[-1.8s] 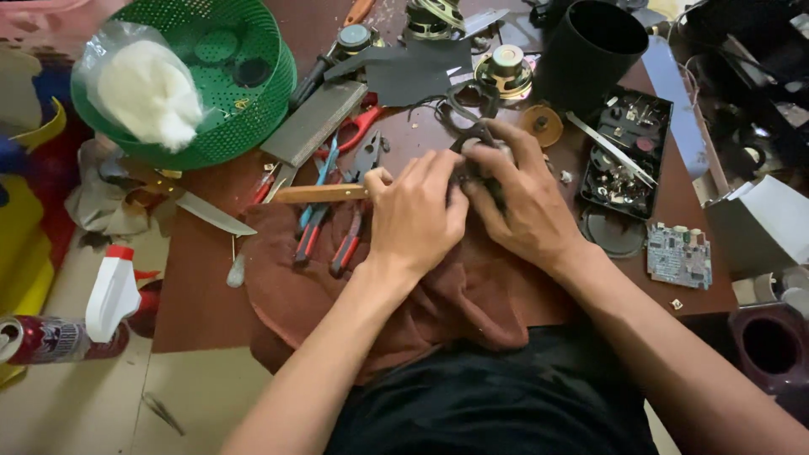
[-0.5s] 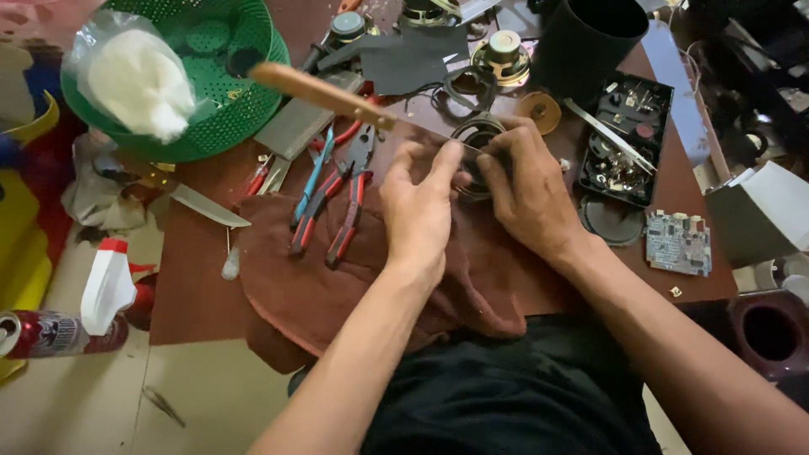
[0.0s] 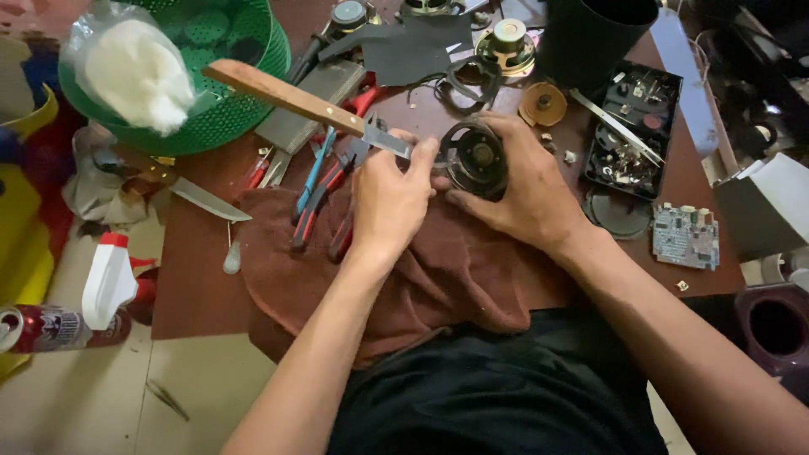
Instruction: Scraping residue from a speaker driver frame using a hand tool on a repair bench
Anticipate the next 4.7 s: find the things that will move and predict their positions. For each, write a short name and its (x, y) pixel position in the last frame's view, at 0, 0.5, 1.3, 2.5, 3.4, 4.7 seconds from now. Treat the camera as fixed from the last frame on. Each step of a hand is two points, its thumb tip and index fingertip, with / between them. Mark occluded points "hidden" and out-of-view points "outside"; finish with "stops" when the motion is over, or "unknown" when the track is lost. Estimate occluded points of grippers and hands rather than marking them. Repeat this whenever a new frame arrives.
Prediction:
wooden-handled knife: (346, 121) (362, 98) (385, 69) (369, 83) (389, 77) (397, 84)
black round speaker driver frame: (475, 159) (466, 150) stops
left hand: (436, 141)/(434, 152) (436, 151)/(437, 152) (428, 138)/(421, 139) (422, 136)/(416, 138) (429, 141)/(422, 142) (430, 146)/(425, 148)
right hand: (455, 194)/(477, 122) (462, 197)/(462, 112) stops

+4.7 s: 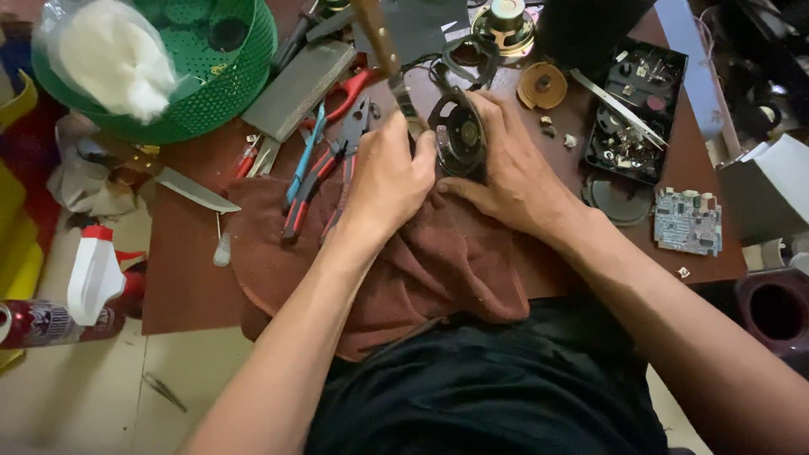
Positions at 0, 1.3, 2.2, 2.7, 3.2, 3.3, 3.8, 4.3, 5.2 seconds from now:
wooden-handled knife: (391, 67) (383, 70) (382, 69) (379, 64) (383, 68) (386, 66) (379, 66) (432, 91) (403, 140)
left hand: (425, 132)/(420, 134) (427, 133)/(417, 132) (428, 129)/(424, 129) (427, 127)/(414, 132) (429, 127)/(422, 122) (430, 130)/(425, 130) (426, 128)/(417, 131) (443, 160)/(450, 151) (395, 142)/(406, 164)

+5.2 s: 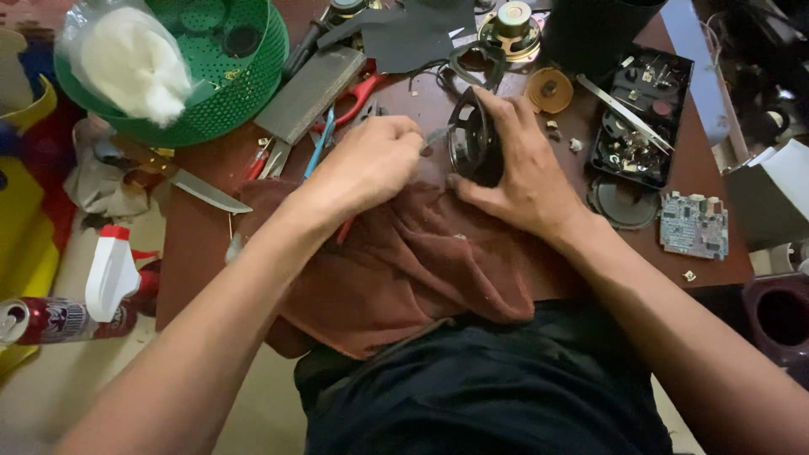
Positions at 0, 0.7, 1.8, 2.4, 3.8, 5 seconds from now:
wooden-handled knife: (411, 143) (338, 133) (345, 122) (340, 137) (341, 152) (338, 138)
left hand: (404, 144)/(413, 165) (428, 147)/(433, 154) (439, 154)/(440, 160) (432, 155)/(436, 156) (430, 162)/(437, 162) (426, 146)/(432, 155)

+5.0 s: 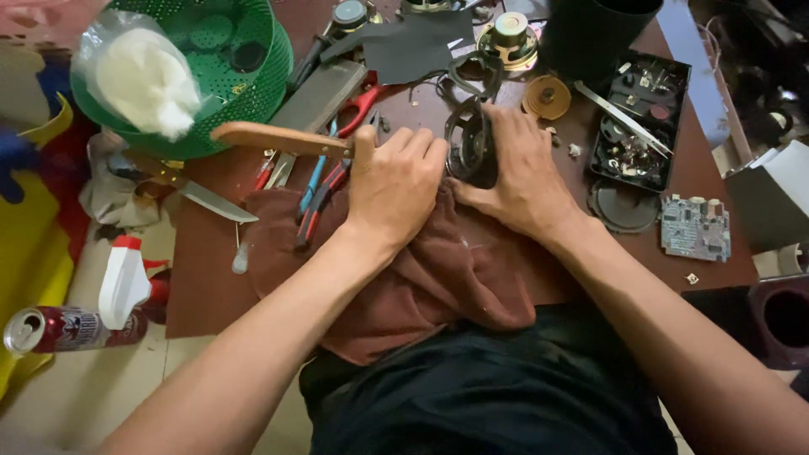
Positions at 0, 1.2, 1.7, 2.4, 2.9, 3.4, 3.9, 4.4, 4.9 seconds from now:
wooden-handled knife: (339, 148) (342, 145) (344, 147) (347, 148) (346, 142) (344, 136) (348, 124) (358, 110) (364, 101)
left hand: (425, 154)/(430, 163) (431, 152)/(435, 154) (430, 154)/(439, 152) (432, 156)/(443, 153) (434, 152)/(442, 151) (433, 152)/(440, 148) (433, 156)/(444, 154) (443, 152)/(453, 153) (441, 162)/(455, 163)

